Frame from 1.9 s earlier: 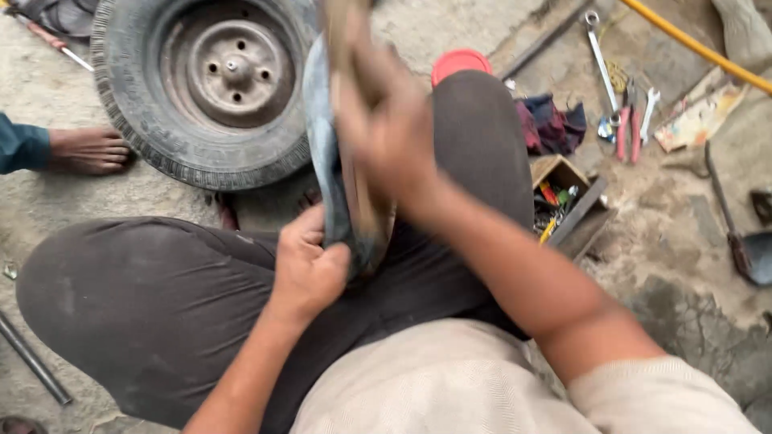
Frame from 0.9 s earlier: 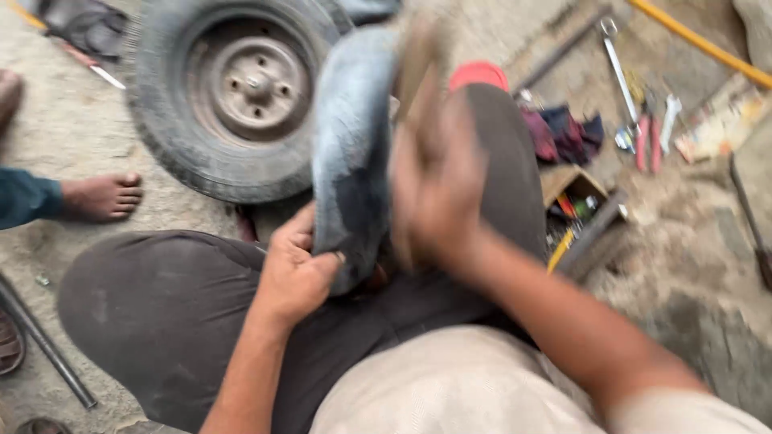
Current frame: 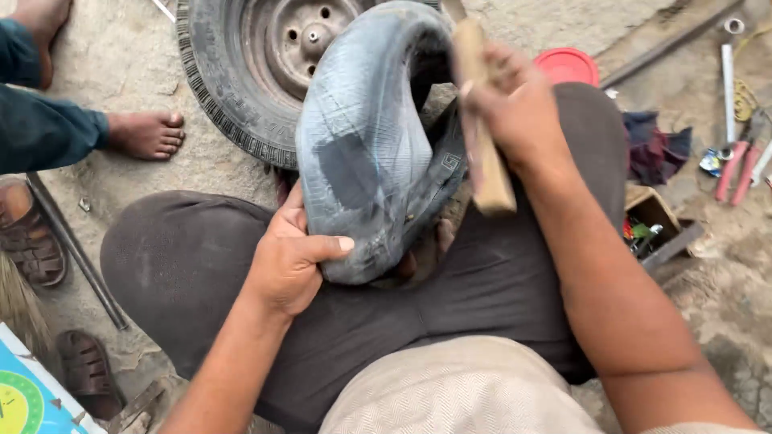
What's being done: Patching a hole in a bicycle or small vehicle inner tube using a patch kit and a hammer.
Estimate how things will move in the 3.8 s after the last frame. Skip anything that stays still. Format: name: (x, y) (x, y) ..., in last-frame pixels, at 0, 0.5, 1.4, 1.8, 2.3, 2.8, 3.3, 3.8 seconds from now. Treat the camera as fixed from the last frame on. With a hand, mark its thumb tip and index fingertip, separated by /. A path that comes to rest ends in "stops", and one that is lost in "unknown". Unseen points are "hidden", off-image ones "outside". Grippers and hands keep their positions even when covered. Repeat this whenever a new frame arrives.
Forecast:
grey rubber inner tube: (368, 139) (372, 113) (386, 105) (389, 119) (375, 137) (390, 139) (389, 135) (416, 70)
wooden sanding block: (481, 118) (465, 137) (474, 146) (480, 152) (429, 74) (486, 59) (473, 149) (421, 189)
left hand: (346, 248)/(344, 174) (360, 227)/(362, 162) (374, 204)/(376, 171) (365, 207)/(377, 195) (388, 219)/(399, 199) (383, 213)/(393, 180) (379, 212)/(391, 186) (385, 215)/(392, 178)
right hand: (476, 80)/(493, 39) (440, 116)/(441, 70) (441, 122)/(432, 82) (446, 133)/(446, 82) (432, 63)/(456, 1) (484, 23)/outside (475, 92)/(525, 34) (412, 197)/(424, 146)

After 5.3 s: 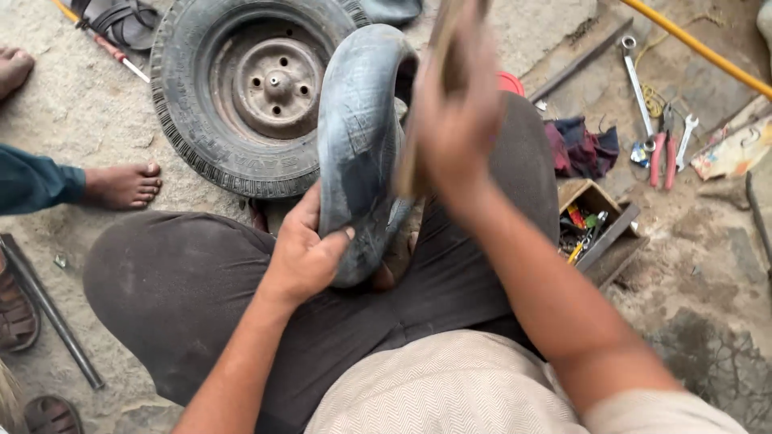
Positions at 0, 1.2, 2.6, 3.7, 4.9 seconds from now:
grey rubber inner tube: (359, 151) (326, 152) (330, 156) (332, 164) (333, 149)
wooden sanding block: (432, 90) (413, 169) (370, 110) (378, 170) (375, 158)
left hand: (347, 231)/(349, 170) (322, 224)/(318, 185) (350, 233)/(355, 225) (358, 258)/(367, 230) (359, 247)/(366, 236)
right hand: (429, 55)/(448, 25) (386, 154)/(378, 118) (362, 74)/(375, 28) (414, 76)/(422, 54) (365, 173)/(372, 129)

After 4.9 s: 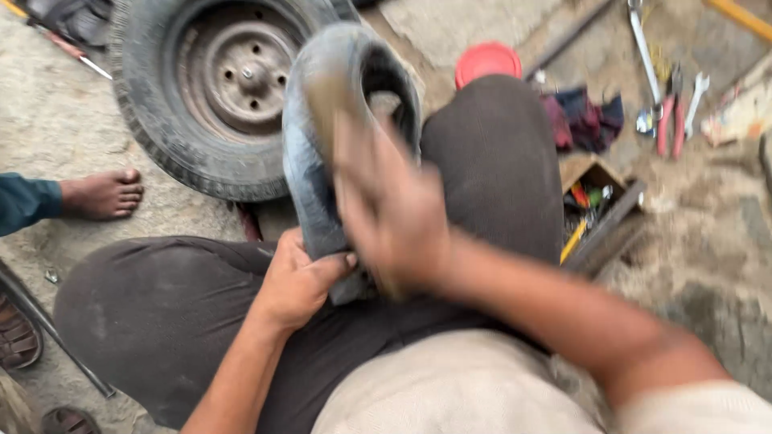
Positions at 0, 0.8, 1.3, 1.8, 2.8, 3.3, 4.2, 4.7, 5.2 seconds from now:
grey rubber inner tube: (314, 157) (312, 168) (335, 167) (340, 169) (329, 149) (300, 117) (301, 75) (319, 113) (286, 176)
wooden sanding block: (352, 175) (333, 162) (390, 103) (425, 91) (410, 104) (388, 73) (383, 47) (402, 62) (529, 127)
left hand: (347, 258)/(354, 246) (345, 269)/(355, 249) (350, 275)/(359, 243) (349, 267)/(353, 228) (320, 243)/(307, 175) (262, 172)/(301, 171) (267, 179)/(308, 175) (267, 178)/(306, 171) (202, 260)/(207, 246)
right hand: (343, 190)/(347, 144) (335, 178)/(332, 126) (378, 46)/(391, 9) (412, 56)/(439, 7) (399, 96)/(406, 54) (388, 97)/(385, 53) (391, 80)/(390, 37) (394, 82)/(393, 36) (480, 66)/(491, 54)

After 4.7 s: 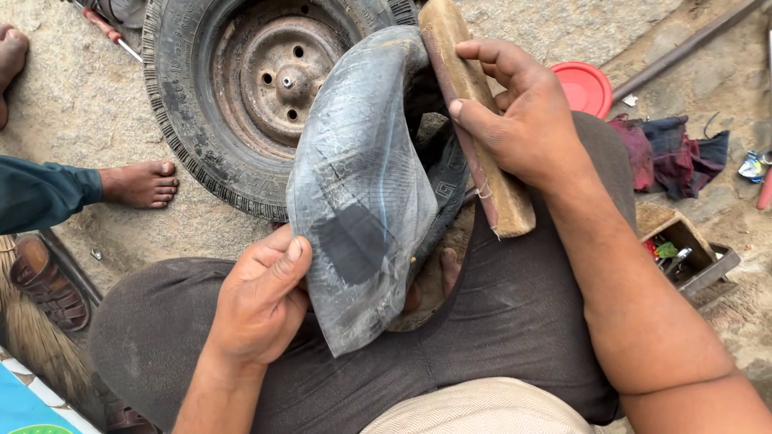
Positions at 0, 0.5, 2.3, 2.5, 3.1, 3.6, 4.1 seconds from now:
grey rubber inner tube: (362, 187) (338, 192) (371, 303) (189, 315) stops
wooden sanding block: (475, 118) (647, 232) (624, 327) (624, 327) (624, 327) hidden hidden
red screw lid: (581, 90) hidden (578, 143) outside outside outside (512, 423)
black plastic jar: hidden hidden hidden hidden (390, 419) (409, 369) (392, 410)
left hand: (298, 240)/(343, 222) (237, 255)/(241, 240) (258, 297)/(286, 307) (286, 252)/(307, 263) (373, 354)/(434, 359) (362, 343)/(424, 313) (300, 373)/(395, 324)
right hand: (456, 109)/(460, 50) (575, 105)/(589, 83) (504, 154)/(590, 87) outside/(561, 356) outside outside outside/(505, 347)

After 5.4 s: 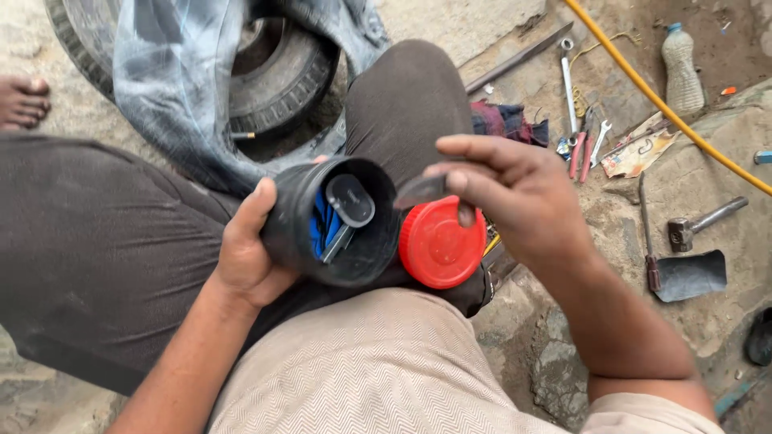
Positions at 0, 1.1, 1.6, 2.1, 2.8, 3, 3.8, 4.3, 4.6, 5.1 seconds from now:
grey rubber inner tube: (187, 84) (187, 84) (187, 84) (187, 84) (187, 84) (219, 72) (283, 107) (271, 97) (264, 112) (274, 116)
red screw lid: (443, 242) (450, 210) (352, 230) (374, 220) (513, 135) (497, 150) (504, 151) stops
black plastic jar: (332, 222) (319, 218) (296, 215) (328, 194) (498, 156) hidden hidden hidden hidden hidden
oval tube patch with blue backing: (422, 190) (449, 149) (449, 149) (449, 149) (449, 149) (449, 149) (448, 167) (307, 103) (261, 103) (267, 101)
left hand: (267, 180)/(327, 164) (237, 175)/(315, 154) (279, 177)/(333, 172) (302, 176)/(350, 164) (148, 23)/outside (164, 74)/(107, 23) (275, 183)/(278, 147) (266, 176)/(270, 134) stops
right hand: (449, 186)/(437, 152) (427, 279)/(477, 145) (354, 298)/(336, 189) (358, 300)/(387, 170) (491, 141)/(546, 124) (475, 159)/(520, 136) (462, 195)/(473, 177) (327, 109)/(325, 111) (278, 103)/(280, 102) (267, 96)/(282, 99)

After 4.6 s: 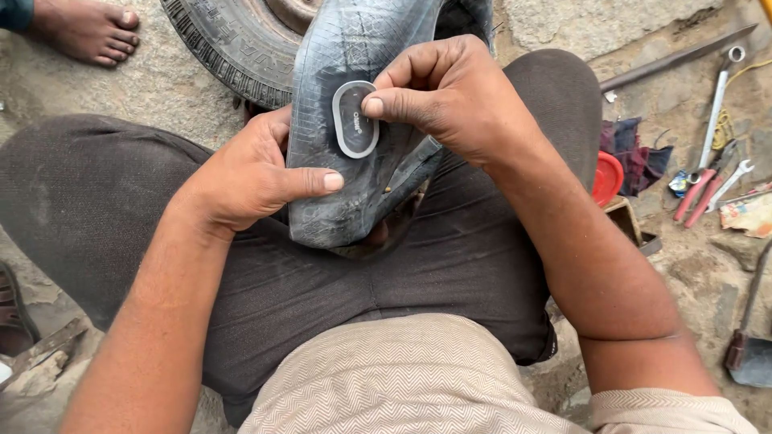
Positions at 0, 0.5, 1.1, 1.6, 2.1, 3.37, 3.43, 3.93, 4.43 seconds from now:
grey rubber inner tube: (356, 127) (368, 129) (383, 109) (378, 109) (375, 112) (379, 107) (376, 114) hidden hidden
wooden sanding block: hidden hidden hidden hidden hidden hidden hidden (618, 255) (531, 225)
oval tube patch with blue backing: (356, 119) (361, 108) (451, 41) (377, 119) (358, 119) (356, 125) (388, 118) (524, 255) (524, 255)
left hand: (341, 184)/(352, 122) (347, 186)/(354, 126) (341, 184)/(350, 130) (343, 190)/(351, 130) (343, 190)/(351, 135) (336, 189)/(345, 143) (322, 187)/(330, 157) unknown
right hand: (371, 102)/(373, 100) (360, 92)/(375, 95) (478, 24)/(485, 30) (394, 103)/(397, 106) (368, 98)/(376, 104) (389, 109)/(397, 110) (429, 131)/(438, 130) (628, 261)/(626, 260) (509, 246)/(566, 226)

